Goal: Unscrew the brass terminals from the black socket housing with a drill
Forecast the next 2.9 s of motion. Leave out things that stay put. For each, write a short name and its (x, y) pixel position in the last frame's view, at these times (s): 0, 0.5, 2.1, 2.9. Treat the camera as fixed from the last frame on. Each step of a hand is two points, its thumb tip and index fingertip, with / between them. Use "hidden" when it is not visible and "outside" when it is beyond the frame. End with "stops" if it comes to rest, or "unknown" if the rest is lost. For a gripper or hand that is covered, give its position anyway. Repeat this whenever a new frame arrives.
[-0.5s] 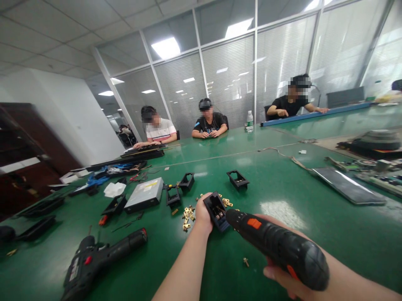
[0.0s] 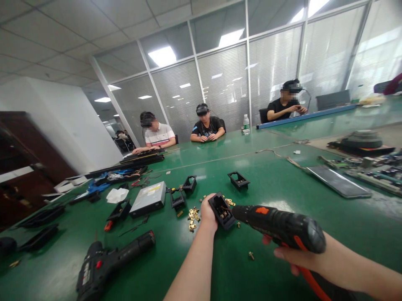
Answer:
black socket housing: hidden (217, 207) (207, 201) (209, 201)
black and orange cordless drill: (283, 229) (297, 231) (293, 239) (293, 239)
flat dark smartphone: (337, 181) (337, 181) (331, 172) (329, 171)
right hand: (274, 254)/(265, 235) (308, 241)/(275, 207) (338, 177)/(344, 172) (337, 178)/(343, 172)

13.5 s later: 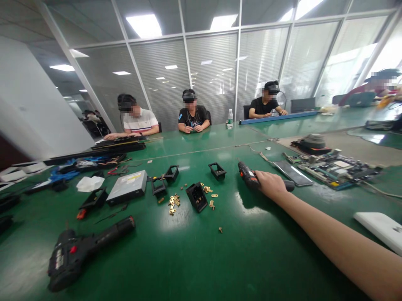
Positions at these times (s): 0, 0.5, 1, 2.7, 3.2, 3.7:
black and orange cordless drill: (252, 178) (235, 166) stops
black cordless drill with red switch: (80, 248) (80, 254) (79, 260) hidden hidden (242, 207)
right hand: (254, 183)/(254, 176) (238, 170)/(238, 164) (237, 166)/(236, 155) unknown

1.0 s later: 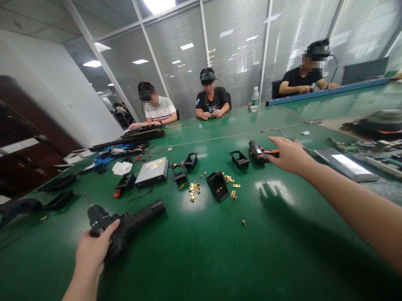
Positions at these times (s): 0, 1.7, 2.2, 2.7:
black cordless drill with red switch: (118, 229) hidden hidden (272, 201)
left hand: (122, 224)/(110, 229) (149, 237)/(151, 234) (194, 200)/(193, 203) (242, 206)/(250, 215)

